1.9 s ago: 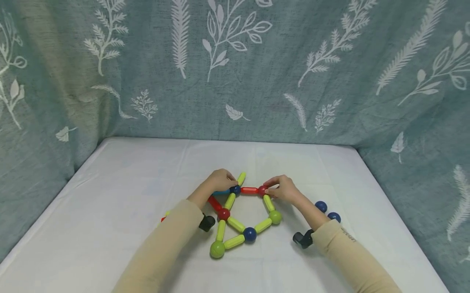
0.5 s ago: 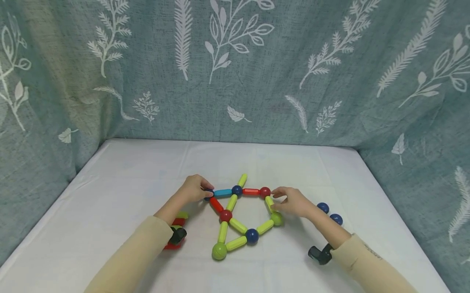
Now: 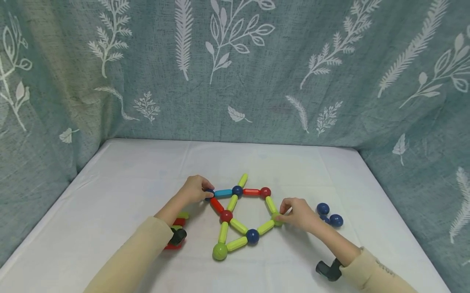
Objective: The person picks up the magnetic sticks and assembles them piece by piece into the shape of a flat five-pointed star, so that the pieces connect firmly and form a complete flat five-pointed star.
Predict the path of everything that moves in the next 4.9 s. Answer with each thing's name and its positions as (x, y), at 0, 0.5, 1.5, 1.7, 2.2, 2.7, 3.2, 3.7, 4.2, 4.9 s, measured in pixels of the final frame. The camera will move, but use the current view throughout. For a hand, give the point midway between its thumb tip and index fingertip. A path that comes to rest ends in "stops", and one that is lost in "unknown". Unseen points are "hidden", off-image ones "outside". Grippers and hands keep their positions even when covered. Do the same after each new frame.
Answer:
lime green magnetic stick: (183, 216) (183, 216) (183, 216) (183, 216) (183, 216) (180, 215) (181, 211) (206, 189) (229, 186) (229, 187)
left hand: (205, 190) (205, 202) (217, 240) (218, 240) (189, 213) (171, 212) (173, 208) (197, 187) (219, 183) (216, 182)
right hand: (268, 214) (270, 203) (260, 185) stops

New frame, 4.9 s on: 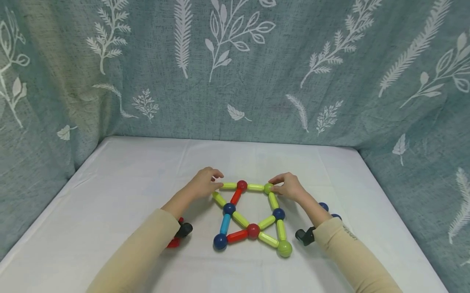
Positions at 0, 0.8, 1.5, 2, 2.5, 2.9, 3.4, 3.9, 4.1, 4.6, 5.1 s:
lime green magnetic stick: (228, 186) (228, 186) (237, 182) (253, 179) (263, 184) stops
dark blue magnetic ball: (323, 208) (323, 208) (323, 208) (323, 208) (323, 208) (323, 208) (323, 208) (321, 209) (320, 208) (295, 184) (266, 170)
left hand: (215, 181) (217, 238) (206, 224) (202, 200) (204, 190) stops
right hand: (260, 184) (260, 184) (266, 194) (268, 209) (267, 221) (279, 210) (306, 196) (308, 205) (308, 203) (283, 181) (255, 168)

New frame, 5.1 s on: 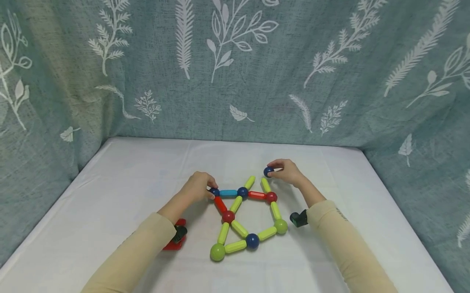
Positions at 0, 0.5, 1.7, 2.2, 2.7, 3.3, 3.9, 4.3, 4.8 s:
lime green magnetic stick: (266, 186) (266, 186) (266, 186) (266, 186) (266, 186) (243, 180) (227, 190) stops
dark blue magnetic ball: (269, 172) (258, 173) (259, 176) (259, 176) (259, 176) (232, 173) (213, 190) stops
left hand: (207, 191) (207, 192) (207, 192) (207, 192) (207, 192) (200, 213) (213, 244) (211, 245) (172, 219)
right hand: (258, 169) (247, 171) (256, 181) (266, 201) (268, 220) (268, 198) (261, 187) stops

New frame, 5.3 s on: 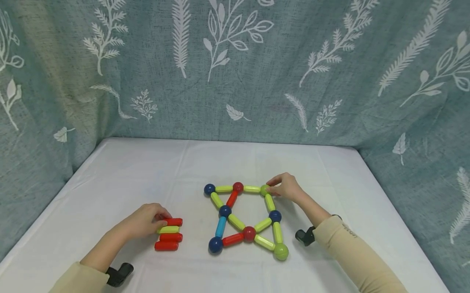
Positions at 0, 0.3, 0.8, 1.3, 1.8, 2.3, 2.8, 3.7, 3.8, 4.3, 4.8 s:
red magnetic stick: (173, 222) (183, 206) (220, 176) (244, 174) (245, 177) (246, 177) (245, 178) stops
left hand: (162, 220) (172, 205) (208, 176) (230, 175) (234, 178) (234, 179) (218, 182) (206, 185) (206, 186) (206, 186) (204, 190)
right hand: (257, 186) (257, 186) (257, 186) (257, 186) (257, 185) (257, 186) (258, 186) (257, 187) (259, 190) (268, 237) (272, 244)

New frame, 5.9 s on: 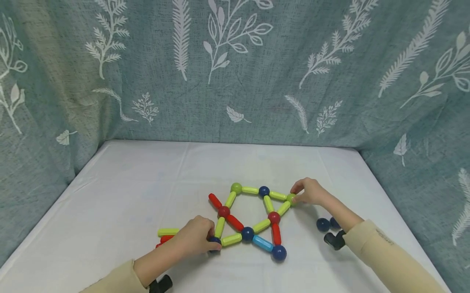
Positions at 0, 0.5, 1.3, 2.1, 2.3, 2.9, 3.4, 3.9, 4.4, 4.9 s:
lime green magnetic stick: (169, 232) (169, 232) (169, 232) (173, 229) (180, 216) (213, 186) (223, 189) stops
left hand: (209, 242) (214, 247) (174, 224) (166, 225) (172, 214) (204, 184) (213, 186) (213, 186) (215, 210) (213, 243)

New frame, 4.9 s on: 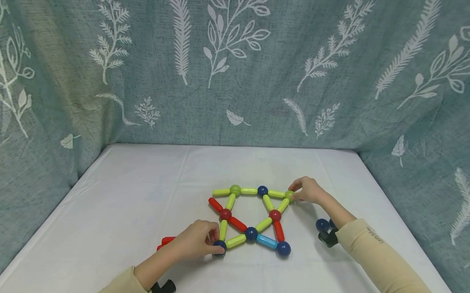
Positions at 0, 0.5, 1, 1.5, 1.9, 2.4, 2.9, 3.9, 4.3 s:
lime green magnetic stick: (223, 230) (218, 225) (214, 208) (221, 199) (225, 197) stops
dark blue magnetic ball: (220, 248) (211, 241) (201, 217) (207, 203) (212, 199) (212, 198) stops
red magnetic stick: (216, 205) (216, 200) (224, 186) (239, 184) (245, 184) stops
lime green magnetic stick: (222, 192) (224, 189) (236, 181) (253, 182) (259, 184) stops
dark blue magnetic ball: (333, 224) (333, 224) (333, 224) (333, 224) (333, 224) (333, 224) (333, 224) (328, 202) (289, 175)
left hand: (213, 244) (206, 237) (197, 215) (201, 200) (205, 197) (206, 195) stops
right hand: (279, 193) (281, 201) (283, 220) (281, 242) (280, 250) (286, 237) (323, 215) (315, 200) (278, 174)

